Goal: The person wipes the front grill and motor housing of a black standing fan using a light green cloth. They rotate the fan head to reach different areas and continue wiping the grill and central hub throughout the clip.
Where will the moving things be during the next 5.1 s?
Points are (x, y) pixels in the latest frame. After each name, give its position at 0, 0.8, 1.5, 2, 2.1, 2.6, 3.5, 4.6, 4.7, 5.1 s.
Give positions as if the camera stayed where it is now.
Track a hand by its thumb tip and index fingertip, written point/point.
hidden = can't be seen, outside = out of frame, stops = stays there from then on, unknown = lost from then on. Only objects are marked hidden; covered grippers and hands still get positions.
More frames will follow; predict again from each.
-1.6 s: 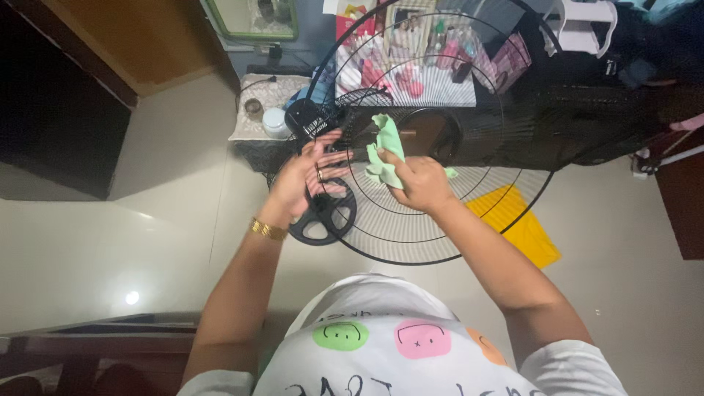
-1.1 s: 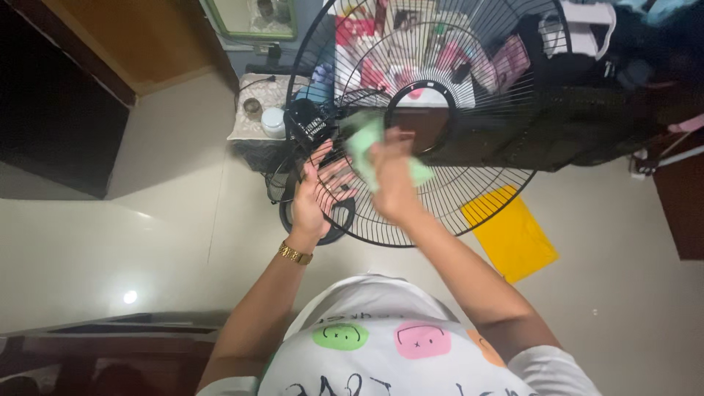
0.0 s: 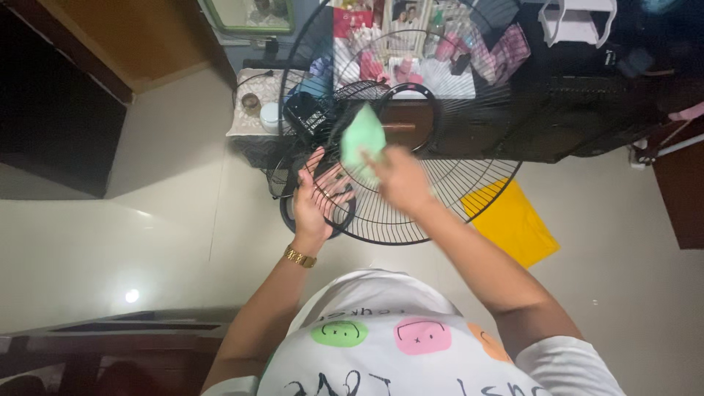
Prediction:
black wire fan grill: (406, 116) (392, 110) (388, 110) (397, 116) (396, 110) (399, 118) (393, 121) (398, 110) (395, 111) (387, 111)
light green cloth: (363, 145) (349, 171) (361, 144) (349, 153) (369, 138) (349, 139) (362, 143) (337, 186) (333, 177) (369, 126)
left hand: (302, 172)/(324, 155) (291, 168)/(311, 148) (291, 174)/(310, 155) (299, 173)/(316, 154) (301, 173)/(317, 154) (306, 179)/(320, 163) (312, 200)/(322, 176) (299, 174)/(317, 157) stops
right hand: (379, 188)/(357, 156) (364, 204)/(348, 172) (372, 176)/(351, 151) (372, 188)/(350, 163) (382, 174)/(364, 148) (371, 168)/(355, 147) (368, 161)/(369, 127) (353, 213)/(320, 189) (360, 197)/(326, 176) (374, 163)/(364, 125)

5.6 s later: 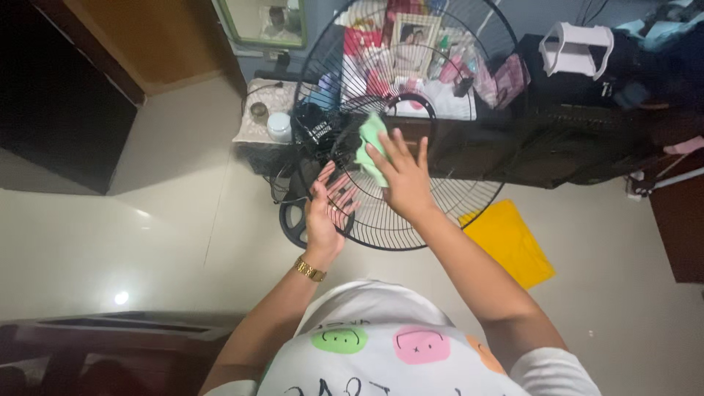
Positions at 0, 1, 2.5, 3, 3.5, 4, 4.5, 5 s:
black wire fan grill: (406, 122) (430, 131) (459, 182) (466, 178) (443, 147) (445, 159) (442, 160) (422, 124)
light green cloth: (373, 148) (379, 163) (422, 194) (454, 195) (380, 176) (403, 172) (407, 200) (387, 206)
left hand: (317, 183)/(333, 167) (339, 182)/(354, 168) (351, 177)/(372, 176) (341, 183)/(363, 180) (343, 176)/(357, 168) (353, 197)/(363, 185) (329, 156)/(354, 157) (314, 157)/(342, 150)
right hand: (385, 185)/(366, 148) (393, 197)/(376, 165) (415, 166)/(420, 188) (445, 164)/(444, 174) (389, 216)/(372, 170) (409, 197)/(401, 166) (417, 219)/(401, 196) (378, 234)/(352, 201)

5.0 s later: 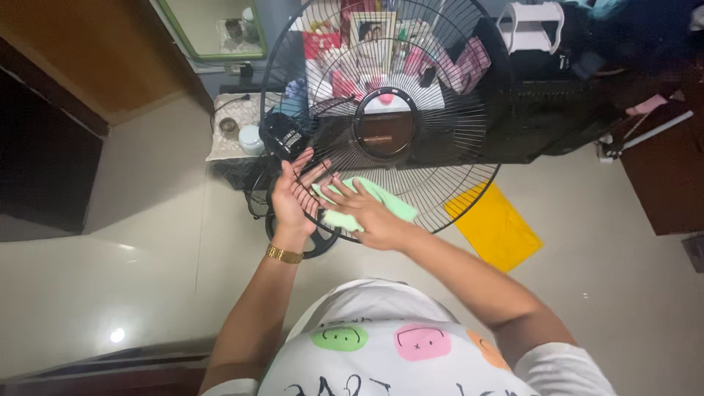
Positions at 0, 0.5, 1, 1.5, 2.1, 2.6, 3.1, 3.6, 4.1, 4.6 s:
black wire fan grill: (386, 119) (394, 112) (404, 112) (413, 117) (401, 120) (404, 122) (409, 128) (381, 125) (391, 119) (391, 120)
light green cloth: (363, 204) (365, 170) (333, 203) (317, 196) (325, 176) (327, 170) (365, 148) (354, 166) (321, 199) (341, 159)
left hand: (283, 164)/(312, 153) (285, 168)/(316, 153) (296, 174)/(326, 158) (300, 175)/(326, 159) (303, 181)/(324, 165) (303, 181)/(325, 162) (314, 195)/(337, 178) (265, 167)/(293, 154) (281, 169)/(303, 154) (290, 173)/(309, 157)
right hand: (358, 232)/(327, 203) (355, 188)/(345, 144) (350, 212)/(329, 191) (328, 208)/(318, 184) (338, 189)/(326, 163) (338, 188)/(329, 158) (378, 170)/(375, 130) (360, 176)/(364, 153) (321, 218)/(304, 185) (339, 188)/(335, 158)

